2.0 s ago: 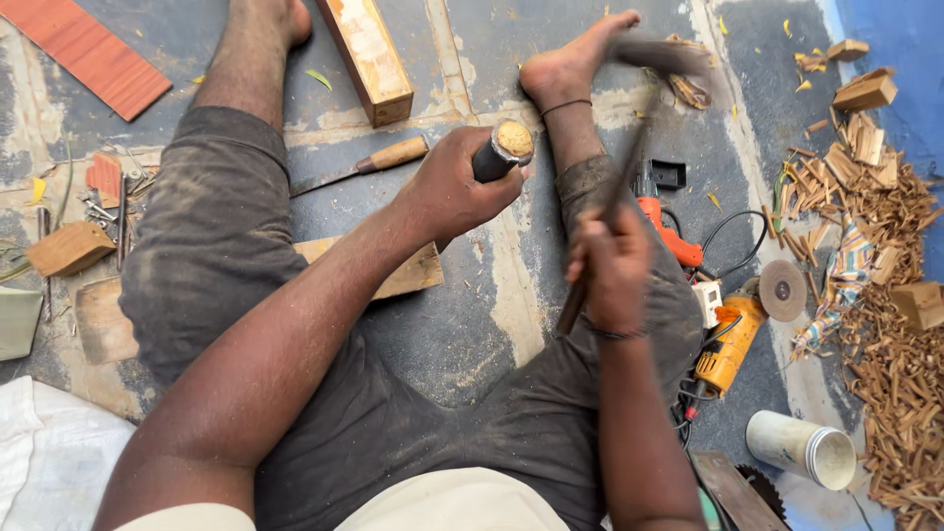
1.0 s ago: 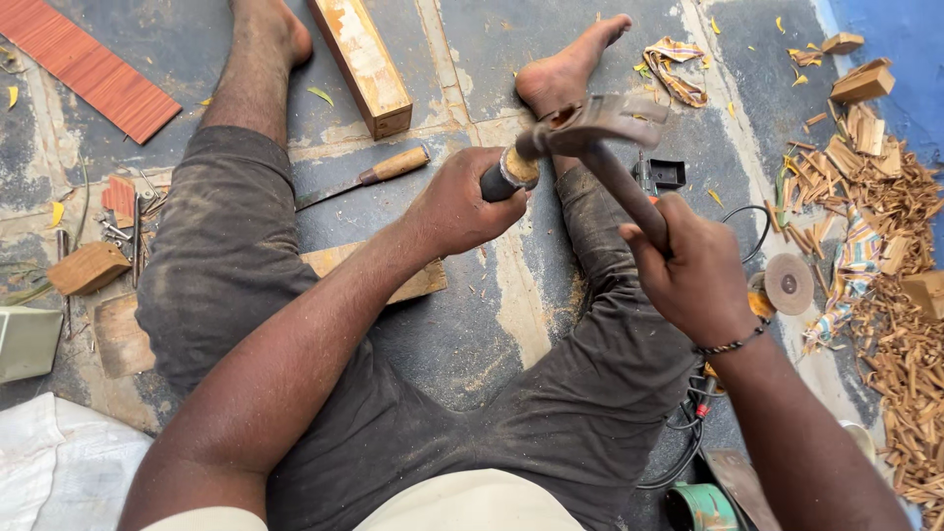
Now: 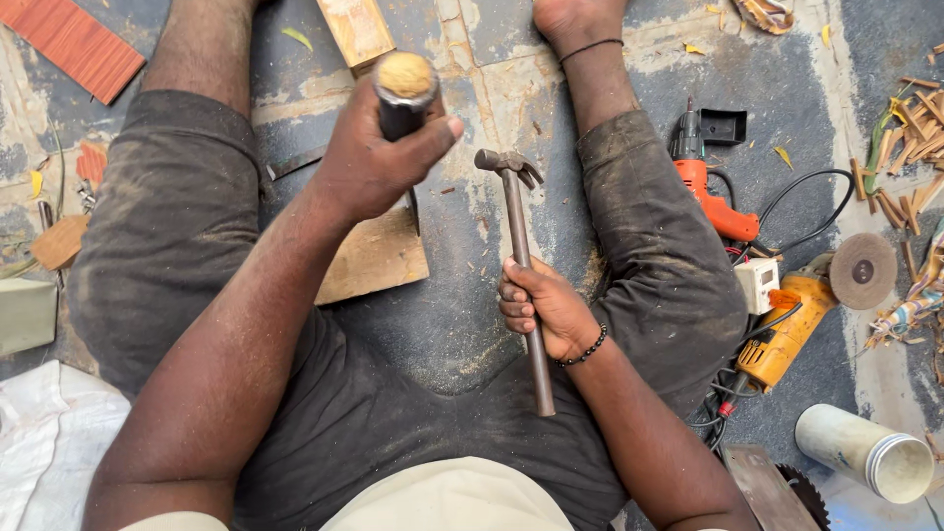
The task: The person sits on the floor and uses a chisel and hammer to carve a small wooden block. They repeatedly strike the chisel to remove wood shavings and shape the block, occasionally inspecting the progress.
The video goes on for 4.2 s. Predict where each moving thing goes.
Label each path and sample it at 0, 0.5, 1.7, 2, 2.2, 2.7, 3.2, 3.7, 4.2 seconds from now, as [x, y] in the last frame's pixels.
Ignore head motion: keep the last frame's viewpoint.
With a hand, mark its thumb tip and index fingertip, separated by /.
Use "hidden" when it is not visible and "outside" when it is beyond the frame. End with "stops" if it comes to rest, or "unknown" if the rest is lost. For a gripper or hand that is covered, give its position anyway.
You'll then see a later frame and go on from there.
metal claw hammer: [519, 243] [522, 253] [605, 170] [612, 219] [566, 254] [540, 243] [717, 227] [628, 207] [555, 267]
black-handled chisel: [401, 118] [449, 146] [456, 169] [433, 153] [397, 149] [406, 199] [462, 226] [458, 224] [377, 166]
left hand: [459, 128]/[431, 134] [496, 164]/[477, 161] [487, 198]/[470, 184] [475, 165]/[457, 145] [454, 159]/[429, 161] [463, 206]/[433, 215] [488, 243]/[482, 226] [485, 239]/[476, 223] [430, 167]/[410, 157]
right hand: [508, 264]/[513, 272] [507, 263]/[515, 275] [639, 225]/[672, 236] [562, 257]/[570, 266] [544, 271]/[546, 274] [519, 264]/[527, 276] [650, 257]/[645, 262] [638, 256]/[663, 268] [530, 284]/[536, 289]

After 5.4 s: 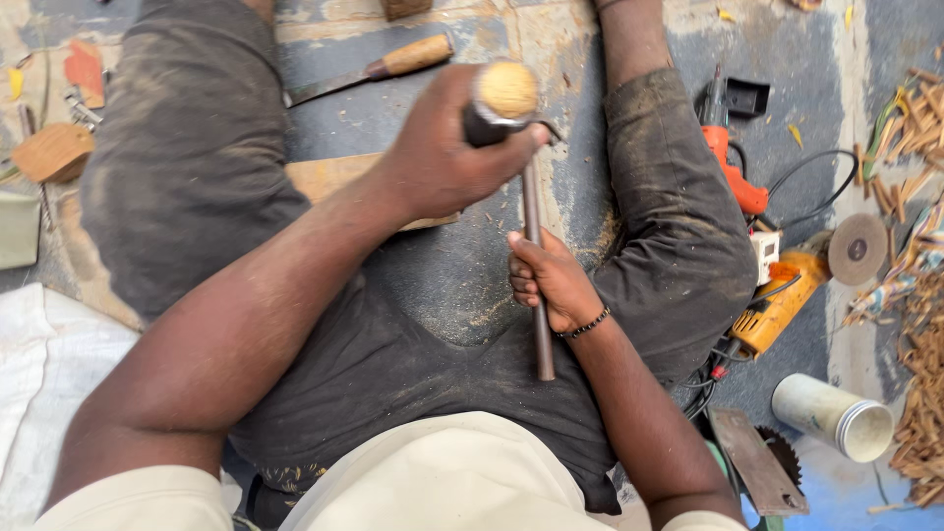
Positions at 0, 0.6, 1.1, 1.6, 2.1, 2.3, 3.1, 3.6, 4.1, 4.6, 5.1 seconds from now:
metal claw hammer: [533, 221] [884, 220] [715, 113] [574, 220] [551, 215] [554, 212] [549, 212] [882, 260] [719, 124] [609, 211] [585, 198]
black-handled chisel: [488, 122] [503, 149] [494, 157] [473, 135] [439, 112] [427, 112] [471, 165] [491, 176] [487, 180] [456, 137] [437, 121]
left hand: [544, 135]/[519, 112] [541, 163]/[532, 143] [525, 176]/[511, 168] [521, 143]/[494, 107] [496, 130]/[457, 134] [489, 124]/[447, 127] [517, 175]/[487, 177] [530, 192]/[502, 189] [518, 196]/[509, 187] [506, 146]/[481, 146] [493, 136]/[459, 143]
right hand: [510, 237]/[517, 245] [773, 229]/[764, 233] [693, 186]/[730, 209] [546, 237]/[550, 245] [528, 234]/[531, 241] [531, 229]/[532, 240] [519, 231]/[530, 245] [784, 248]/[759, 248] [718, 196]/[740, 221] [571, 232]/[583, 241] [554, 229]/[570, 247]

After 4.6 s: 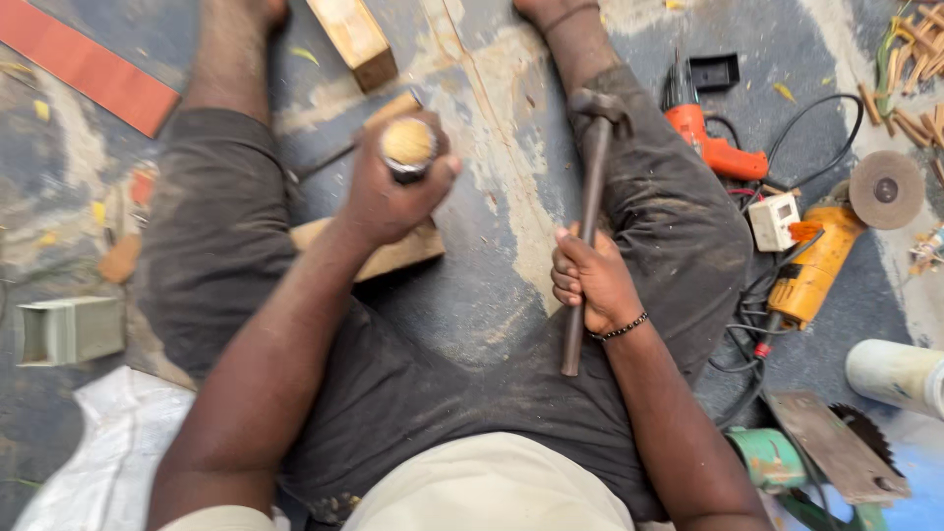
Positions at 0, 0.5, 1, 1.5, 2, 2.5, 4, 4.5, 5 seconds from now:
metal claw hammer: [590, 207] [565, 199] [570, 199] [714, 227] [906, 100] [785, 99] outside [926, 44] [884, 95]
black-handled chisel: [409, 162] [388, 152] [430, 173] [435, 167] [429, 178] [433, 177] [421, 170] [434, 173] [431, 186]
left hand: [454, 161]/[433, 166] [442, 155]/[413, 167] [470, 178]/[441, 174] [477, 180]/[457, 174] [467, 183]/[436, 181] [473, 183]/[437, 185] [462, 177]/[439, 178] [470, 183]/[452, 180] [469, 191]/[441, 187]
right hand: [557, 234]/[572, 240] [541, 234]/[561, 248] [541, 237]/[559, 250] [900, 144]/[805, 229] [804, 64]/[795, 102] [705, 80]/[741, 118] [857, 119]/[823, 134] [702, 85]/[723, 75] [831, 60]/[815, 93]

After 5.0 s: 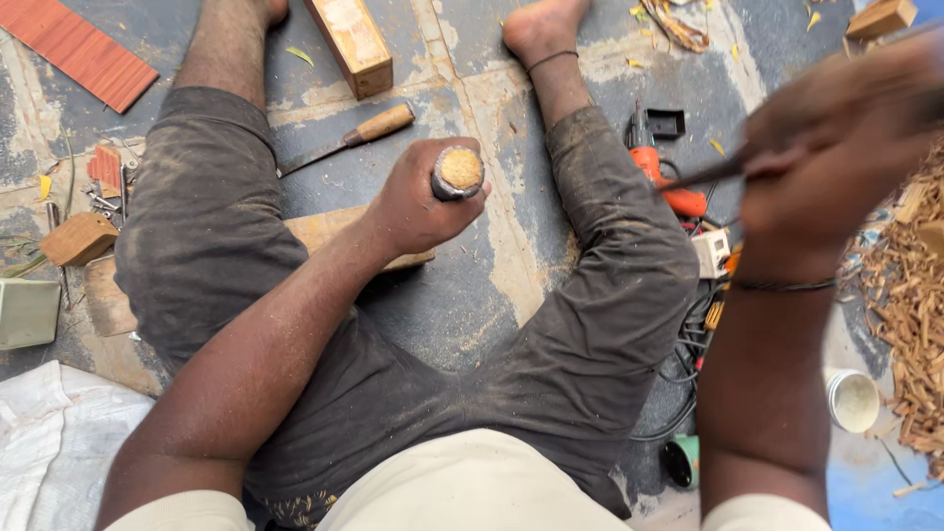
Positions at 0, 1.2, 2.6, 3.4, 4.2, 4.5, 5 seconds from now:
metal claw hammer: [826, 125] [545, 200] [762, 184] [789, 170] [576, 194] [632, 170] [553, 188]
black-handled chisel: [450, 181] [440, 181] [472, 194] [465, 203] [461, 202] [440, 195] [408, 167]
left hand: [485, 189]/[459, 183] [482, 187]/[457, 187] [508, 205]/[497, 199] [497, 213]/[484, 210] [500, 218]/[476, 216] [480, 195]/[456, 201] [457, 175]/[433, 179]
right hand: [788, 97]/[775, 122] [525, 220]/[532, 237] [706, 192]/[681, 222] [786, 159]/[771, 174] [634, 208]/[644, 204] [584, 202]/[593, 216] [543, 216]/[540, 225]

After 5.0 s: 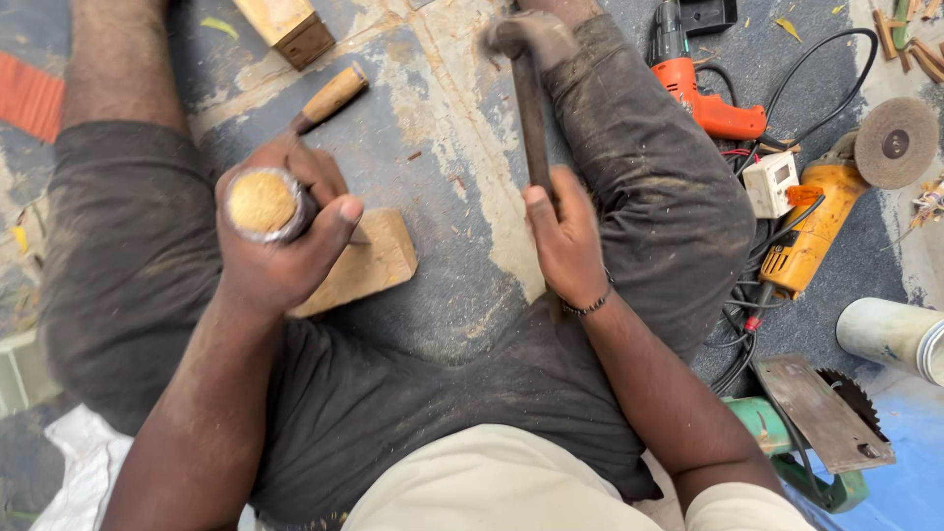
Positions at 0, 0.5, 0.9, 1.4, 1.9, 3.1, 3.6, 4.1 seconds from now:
metal claw hammer: [535, 148] [531, 185] [520, 204] [515, 191] [535, 190] [530, 183] [526, 192] [525, 202]
black-handled chisel: [280, 211] [341, 244] [344, 168] [369, 188] [325, 172] [339, 238] [580, 476] outside
left hand: [358, 201]/[326, 214] [387, 246]/[362, 233] [369, 239]/[377, 203] [376, 273]/[376, 221] [377, 272]/[363, 215] [404, 217]/[412, 229] outside [329, 373]/[354, 326]
right hand: [526, 190]/[525, 200] [531, 196]/[520, 207] [510, 211]/[502, 223] [515, 199]/[505, 210] [513, 206]/[513, 201] stops

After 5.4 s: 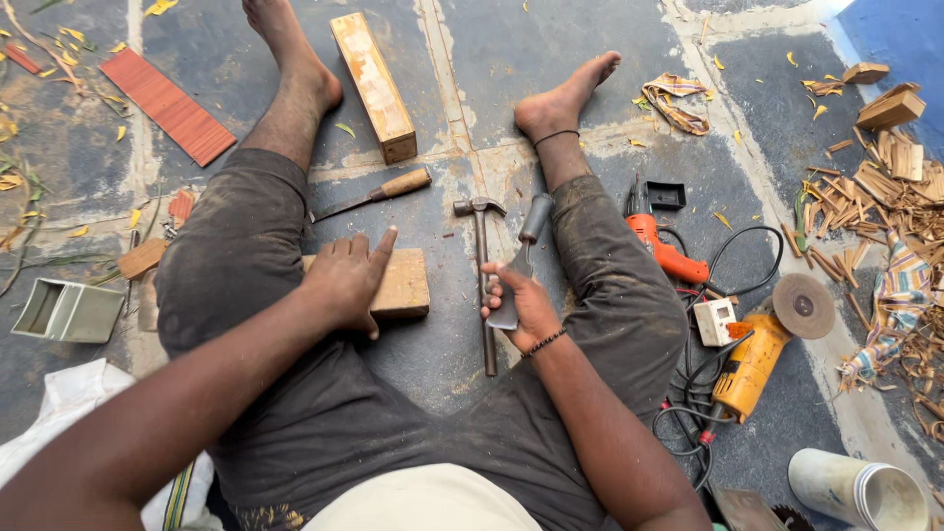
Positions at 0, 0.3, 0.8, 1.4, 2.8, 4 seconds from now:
black-handled chisel: [524, 248] [516, 254] [488, 255] [466, 257] [410, 150] [420, 158]
wide flat wooden block: [372, 283] [388, 285] [383, 289] [379, 281] [378, 261] [378, 261]
left hand: [371, 338]/[390, 226] [383, 312]/[387, 235] [394, 283]/[398, 227] [393, 254]/[374, 234] [418, 88]/[419, 106] [433, 92]/[435, 103]
right hand: [497, 265]/[484, 268] [491, 278]/[480, 279] [465, 297]/[459, 295] [453, 301]/[447, 298] [431, 221]/[427, 205] [428, 219]/[424, 214]

